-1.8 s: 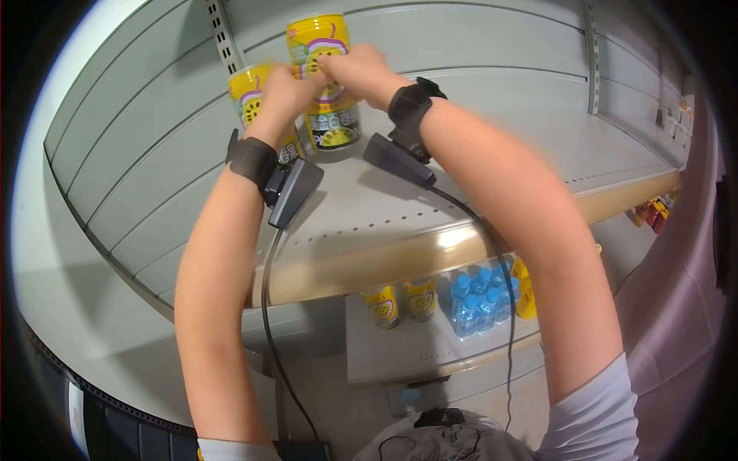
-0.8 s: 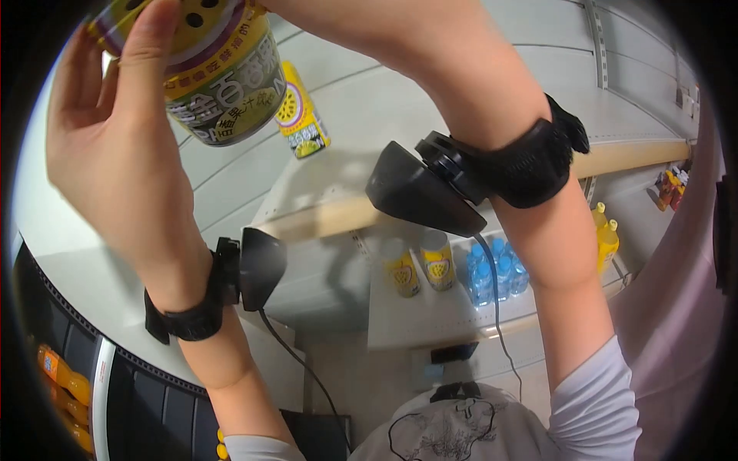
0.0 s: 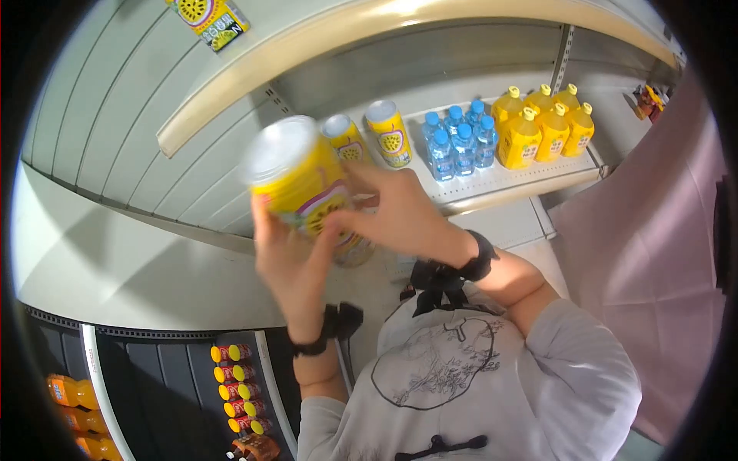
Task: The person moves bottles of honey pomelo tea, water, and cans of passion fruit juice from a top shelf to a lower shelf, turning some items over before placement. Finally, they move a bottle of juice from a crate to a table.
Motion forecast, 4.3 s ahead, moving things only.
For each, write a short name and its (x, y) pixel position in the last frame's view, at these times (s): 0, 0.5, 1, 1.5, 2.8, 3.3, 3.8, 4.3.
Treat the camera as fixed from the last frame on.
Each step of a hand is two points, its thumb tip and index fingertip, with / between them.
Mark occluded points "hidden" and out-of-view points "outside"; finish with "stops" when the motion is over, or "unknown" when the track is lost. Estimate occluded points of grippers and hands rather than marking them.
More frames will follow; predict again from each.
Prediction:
yellow passion fruit juice can: (309, 194) (395, 193) (394, 164) (393, 153) (384, 154) stops
left hand: (333, 227)/(263, 191) (403, 212)/(375, 181) (401, 184)/(374, 158) (400, 172)/(375, 148) unknown
right hand: (335, 225)/(337, 163) (402, 208)/(407, 183) (403, 180)/(410, 154) (404, 168)/(411, 144) (148, 7)/(167, 5) outside (185, 4)/outside (190, 9)/(197, 0)

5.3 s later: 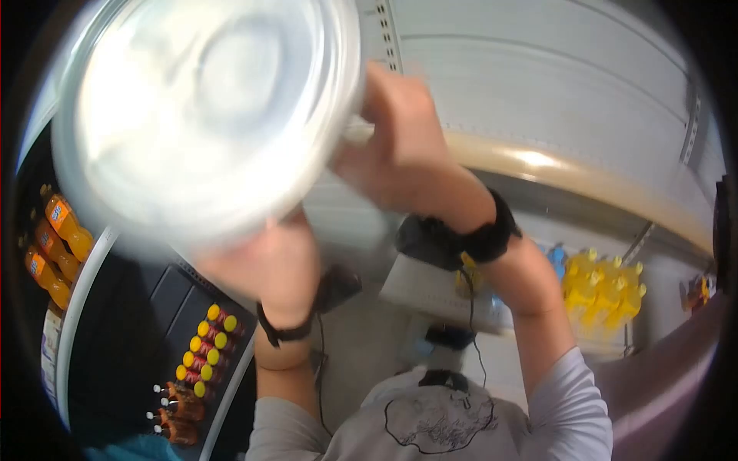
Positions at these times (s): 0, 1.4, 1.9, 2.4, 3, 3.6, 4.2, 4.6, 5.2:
yellow passion fruit juice can: (213, 121) (436, 252) (435, 249) (431, 244) (432, 249) stops
left hand: (278, 154)/(186, 132) (435, 263)/(431, 240) (432, 261)/(429, 239) (430, 261)/(423, 239) (430, 262)/(421, 242) (427, 263)/(421, 244) (430, 269)/(420, 258) (515, 306)/(492, 279) (520, 295)/(496, 280)
right hand: (296, 152)/(291, 27) (436, 267)/(454, 249) (434, 267)/(453, 251) (436, 237)/(443, 229) (443, 242)/(449, 237) (516, 259)/(524, 259) (556, 272)/(561, 274) (536, 304)/(559, 305) (529, 296)/(556, 298)

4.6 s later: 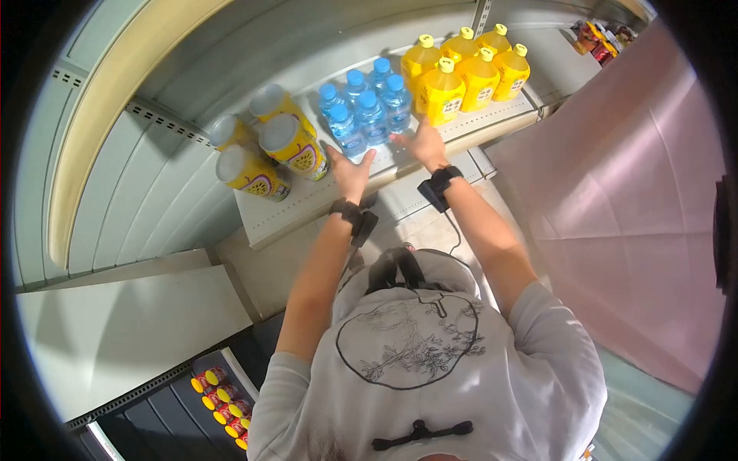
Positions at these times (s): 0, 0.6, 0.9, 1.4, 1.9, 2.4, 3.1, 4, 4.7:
left hand: (372, 151)/(326, 145) (372, 134)/(333, 140) (369, 134)/(327, 145) (344, 140)/(341, 129) (365, 431)/(364, 392) (362, 452)/(361, 440) (302, 244)/(305, 238) (295, 241)/(296, 234) (280, 255)/(279, 245)
right hand: (395, 133)/(424, 115) (381, 129)/(416, 109) (384, 131)/(414, 111) (372, 164)/(379, 144) (364, 350)/(331, 323) (365, 282)/(336, 256) (388, 112)/(384, 84) (511, 62)/(518, 39) (488, 31)/(486, 20)

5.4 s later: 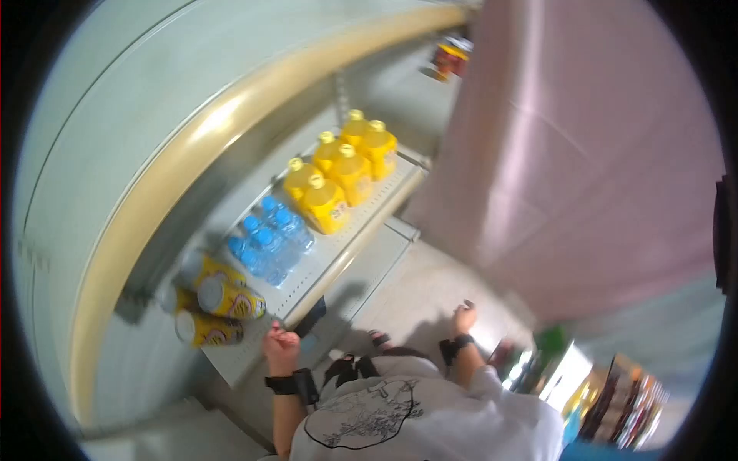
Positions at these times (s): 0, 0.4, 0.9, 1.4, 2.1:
left hand: (273, 327)/(273, 325) (331, 334)/(335, 329) (364, 345)/(369, 343) (424, 379)/(421, 380) (483, 417)/(480, 415)
right hand: (460, 306)/(465, 301) (430, 385)/(431, 384) (424, 431)/(424, 429) outside (561, 435)/(562, 433)

